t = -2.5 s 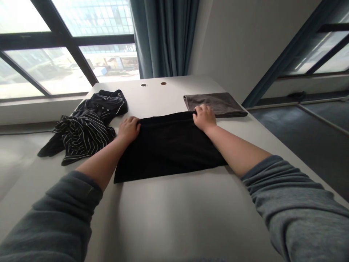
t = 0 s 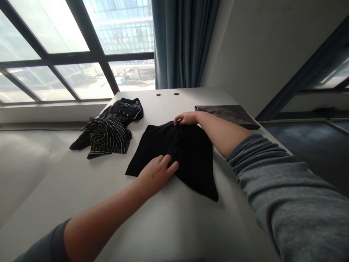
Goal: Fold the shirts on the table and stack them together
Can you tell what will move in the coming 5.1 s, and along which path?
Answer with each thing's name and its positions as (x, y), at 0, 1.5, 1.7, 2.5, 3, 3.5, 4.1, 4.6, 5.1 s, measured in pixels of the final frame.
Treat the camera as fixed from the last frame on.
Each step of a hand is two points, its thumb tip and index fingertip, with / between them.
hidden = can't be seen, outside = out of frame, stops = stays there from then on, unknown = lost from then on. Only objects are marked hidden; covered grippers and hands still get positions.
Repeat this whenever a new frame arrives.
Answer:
plain black garment: (176, 151) (179, 198) (173, 190) (173, 190) (171, 194) (172, 200) (172, 174) (172, 178) (171, 174)
left hand: (167, 169)/(177, 166) (129, 166)/(124, 161) (143, 166)/(141, 163) (153, 222)/(162, 202) (126, 220)/(144, 209) (127, 195)/(133, 188) (140, 127)/(141, 126) (150, 133)/(150, 129) (155, 140)/(153, 132)
right hand: (180, 126)/(174, 125) (213, 160)/(212, 152) (201, 164)/(201, 159) (201, 215)/(189, 194) (204, 211)/(192, 202) (206, 189)/(198, 188) (182, 124)/(181, 124) (181, 131)/(179, 127) (185, 156)/(186, 144)

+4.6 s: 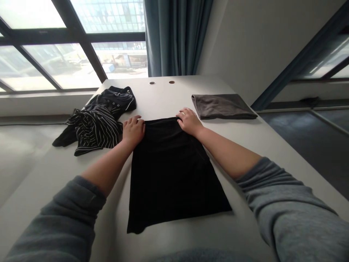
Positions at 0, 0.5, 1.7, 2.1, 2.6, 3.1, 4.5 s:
plain black garment: (170, 171) (169, 168) (170, 186) (180, 186) (178, 175) (173, 176) (170, 176)
left hand: (145, 126)/(145, 121) (151, 133)/(147, 124) outside/(186, 228) (179, 191)/(179, 178) (133, 156)/(131, 155) (124, 169)/(121, 166) (167, 223)/(167, 196)
right hand: (178, 122)/(176, 118) (183, 149)/(184, 136) (206, 191)/(196, 186) (211, 165)/(203, 158) (201, 165)/(198, 151) (198, 153)/(196, 141) (198, 161)/(200, 148)

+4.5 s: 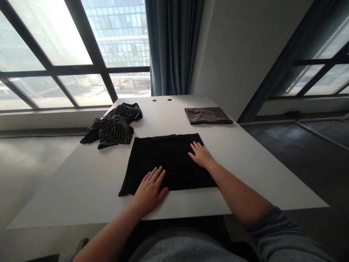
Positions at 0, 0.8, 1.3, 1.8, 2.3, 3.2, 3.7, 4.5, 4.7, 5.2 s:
plain black garment: (167, 162) (167, 162) (169, 162) (169, 163) (169, 163) (168, 162) (169, 163) (167, 149) stops
left hand: (165, 188)/(165, 171) (164, 187)/(166, 172) (156, 170)/(158, 161) (137, 151)/(130, 142) (136, 156)/(136, 150) (128, 188)/(133, 182) (128, 188)/(131, 185) (132, 142)/(129, 141) (134, 139)/(131, 138) (138, 141)/(134, 140)
right hand: (189, 153)/(191, 144) (188, 153)/(191, 144) (190, 154)/(190, 146) (200, 150)/(202, 142) (201, 155)/(196, 149) (215, 182)/(206, 175) (219, 181)/(210, 177) (201, 137)/(201, 138) (198, 136)/(198, 137) (196, 139)/(197, 138)

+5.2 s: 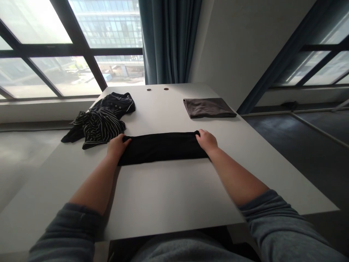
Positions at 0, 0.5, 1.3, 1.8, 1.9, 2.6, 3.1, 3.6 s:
plain black garment: (162, 148) (161, 147) (162, 148) (148, 150) (148, 150) (169, 148) (178, 145) (176, 146)
left hand: (131, 139)/(126, 137) (131, 138)/(125, 135) (132, 148)/(127, 149) (113, 146)/(113, 150) (114, 147)/(114, 150) (177, 135)/(174, 133) (166, 145)/(166, 137) (168, 154)/(166, 142)
right hand: (197, 135)/(197, 134) (193, 135)/(192, 127) (164, 148)/(163, 140) (182, 150)/(182, 139) (181, 151)/(182, 140) (179, 133)/(173, 134) (189, 139)/(187, 135) (191, 146)/(190, 143)

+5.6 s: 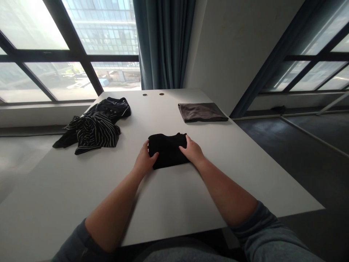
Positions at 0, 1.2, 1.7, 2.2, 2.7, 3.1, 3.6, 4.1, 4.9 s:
plain black garment: (168, 151) (164, 151) (164, 153) (163, 130) (170, 114) (170, 114) (171, 114) (169, 116) (192, 107)
left hand: (158, 153)/(149, 139) (154, 156)/(152, 144) (150, 159)/(144, 160) (150, 122)/(145, 120) (164, 114)/(163, 111) (165, 124)/(163, 117) (165, 125)/(164, 117) (164, 131)/(164, 122) (162, 143)/(163, 136)
right hand: (180, 146)/(185, 134) (172, 150)/(171, 142) (174, 147)/(175, 142) (176, 130)/(172, 125) (178, 121)/(175, 117) (177, 121)/(176, 118) (178, 118)/(177, 114) (176, 121)/(174, 116) (198, 106)/(198, 99)

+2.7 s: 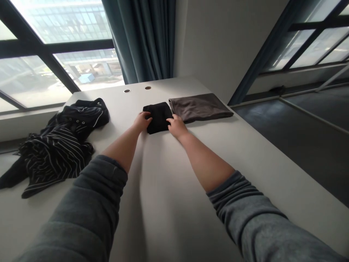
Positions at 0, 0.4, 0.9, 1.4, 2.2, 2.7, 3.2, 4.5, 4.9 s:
plain black garment: (158, 117) (158, 117) (160, 118) (158, 121) (186, 103) stops
black and white striped shirt: (55, 156) (55, 156) (55, 156) (55, 156) (55, 156) (55, 156) (55, 156) (59, 190) (56, 200)
left hand: (151, 117)/(149, 112) (153, 131)/(150, 122) (154, 132)/(152, 122) (152, 141)/(151, 129) (150, 160)/(152, 149) (150, 159)/(152, 149) (146, 157)/(147, 148) (150, 228)/(151, 225) (127, 221)/(134, 211)
right hand: (170, 124)/(166, 119) (169, 125)/(167, 120) (169, 121)/(168, 115) (167, 125)/(165, 117) (194, 101)/(192, 92) (192, 109)/(193, 105) (187, 124)/(190, 114) (139, 209)/(126, 192) (135, 222)/(126, 219)

